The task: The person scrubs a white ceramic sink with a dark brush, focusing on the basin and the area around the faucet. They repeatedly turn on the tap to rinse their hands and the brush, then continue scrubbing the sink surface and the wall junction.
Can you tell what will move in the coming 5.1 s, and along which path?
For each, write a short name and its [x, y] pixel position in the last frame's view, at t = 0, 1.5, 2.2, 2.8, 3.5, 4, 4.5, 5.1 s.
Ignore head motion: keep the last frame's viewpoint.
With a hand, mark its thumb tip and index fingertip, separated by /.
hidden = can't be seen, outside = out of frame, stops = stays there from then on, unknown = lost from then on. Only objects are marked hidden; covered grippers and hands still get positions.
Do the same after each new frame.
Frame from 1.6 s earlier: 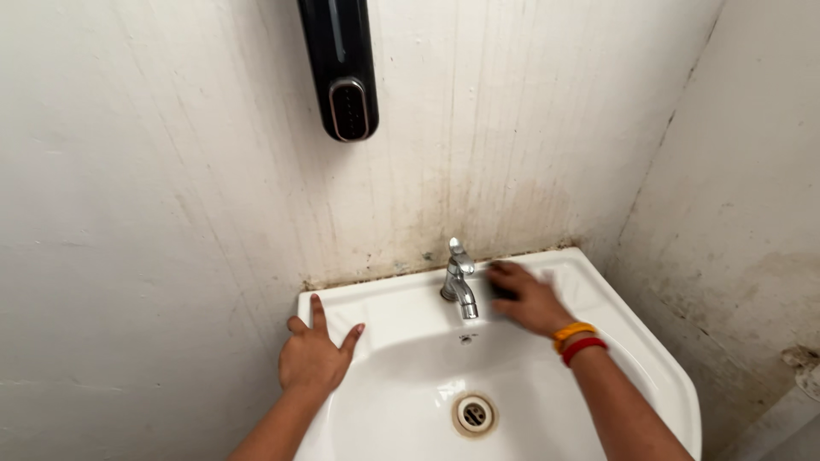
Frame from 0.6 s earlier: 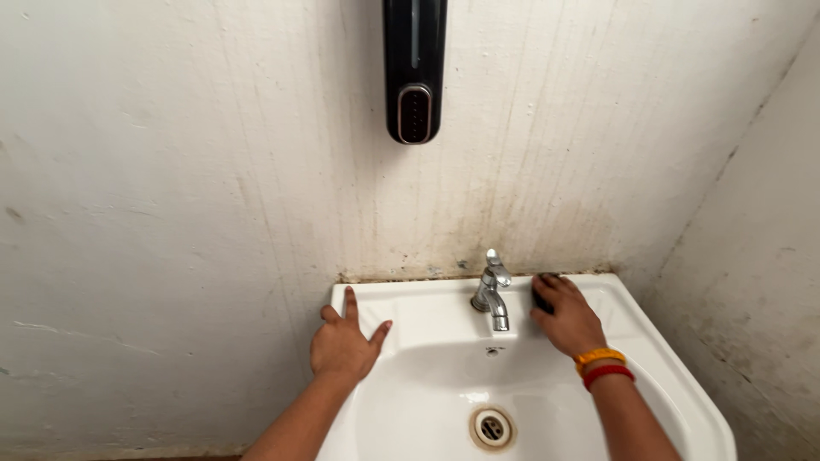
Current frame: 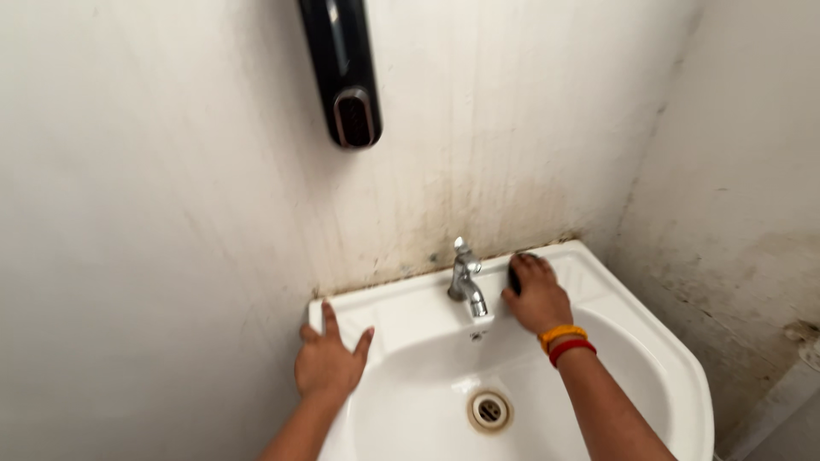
dark oval scrub brush: [520, 275] [493, 298] [525, 281] [519, 282] [536, 264] [503, 284] [505, 277] [518, 276]
left hand: [373, 329]/[322, 302] [369, 348]/[349, 314] [397, 342]/[361, 304] [386, 348]/[351, 309] [397, 318]/[337, 282] [402, 331]/[338, 293] [403, 329]/[340, 291] [411, 330]/[351, 297]
right hand: [504, 297]/[507, 262] [485, 321]/[480, 282] [523, 306]/[513, 266] [503, 300]/[514, 266] [519, 272]/[539, 239] [498, 304]/[500, 263] [495, 301]/[495, 258] [507, 297]/[514, 257]

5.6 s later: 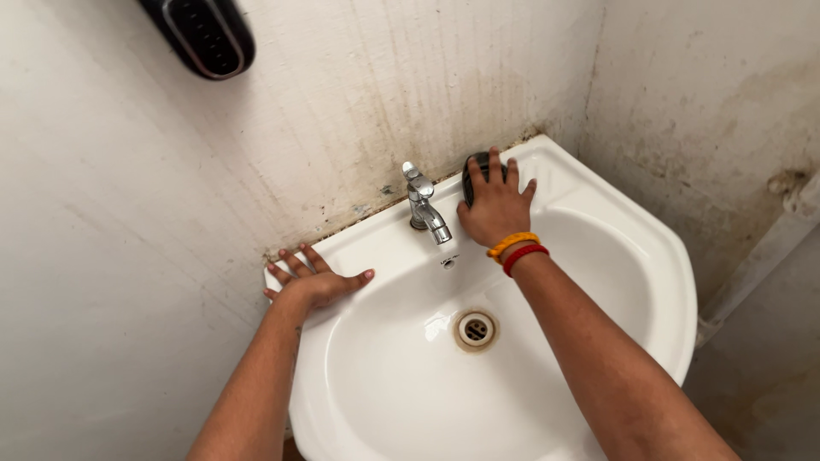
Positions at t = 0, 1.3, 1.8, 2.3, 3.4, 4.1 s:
dark oval scrub brush: [480, 181] [493, 173] [487, 173] [459, 178] [468, 169] [459, 196]
left hand: [371, 270]/[304, 253] [362, 270]/[292, 256] [358, 267]/[292, 251] [360, 267]/[289, 236] [368, 260]/[298, 243] [372, 279]/[300, 249]
right hand: [463, 206]/[475, 158] [464, 195]/[482, 154] [461, 200]/[472, 161] [447, 207]/[452, 161] [456, 197]/[463, 148] [447, 220]/[458, 173]

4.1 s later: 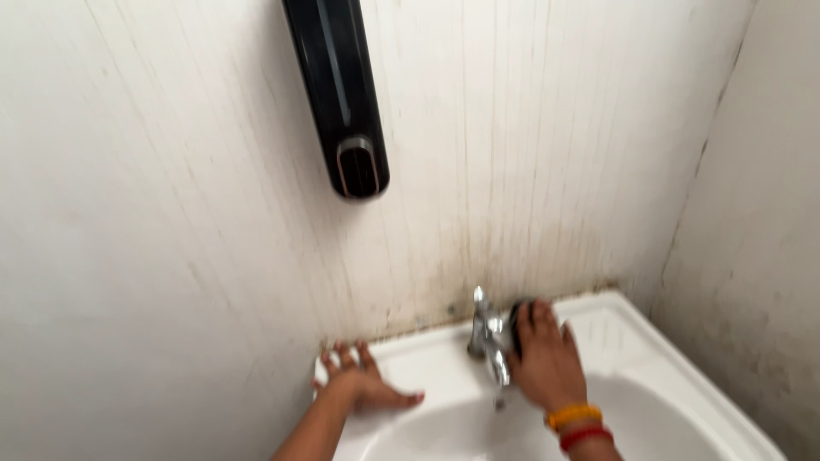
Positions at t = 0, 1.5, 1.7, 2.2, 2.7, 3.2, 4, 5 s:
dark oval scrub brush: [525, 329] [534, 336] [560, 319] [507, 327] [567, 321] [538, 318] [560, 324] [563, 337]
left hand: [421, 397]/[355, 345] [420, 376]/[353, 357] [418, 386]/[350, 350] [416, 387]/[348, 341] [419, 387]/[353, 336] [419, 386]/[353, 340] [424, 390]/[357, 344] [418, 393]/[353, 341]
right hand: [509, 351]/[527, 305] [535, 361]/[529, 317] [545, 341]/[555, 299] [519, 358]/[495, 315] [560, 336]/[522, 318] [532, 339]/[498, 327] [549, 351]/[518, 323] [545, 345]/[543, 314]

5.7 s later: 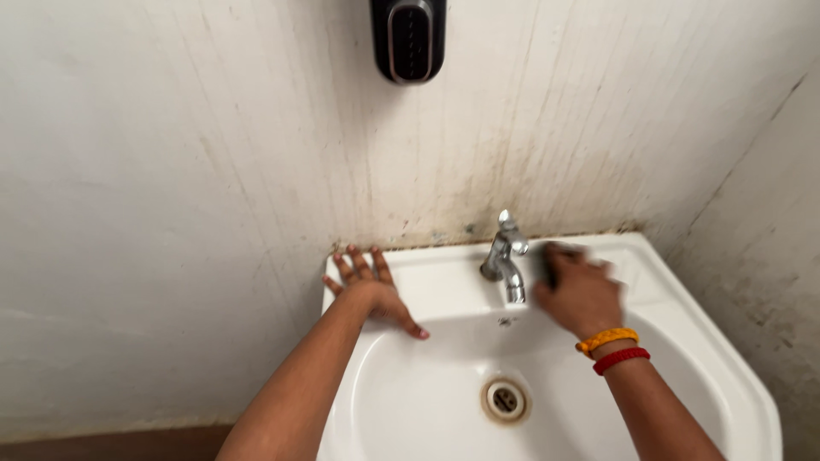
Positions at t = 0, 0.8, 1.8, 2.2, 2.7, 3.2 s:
dark oval scrub brush: [557, 268] [595, 278] [586, 279] [570, 273] [581, 329] [575, 368]
left hand: [425, 334]/[370, 246] [425, 343]/[368, 262] [424, 356]/[379, 260] [422, 357]/[375, 260] [412, 364]/[376, 268] [385, 381]/[379, 293]
right hand: [539, 290]/[555, 250] [586, 295]/[602, 256] [562, 288]/[587, 255] [550, 282]/[575, 251] [562, 356]/[588, 299] [545, 379]/[592, 344]

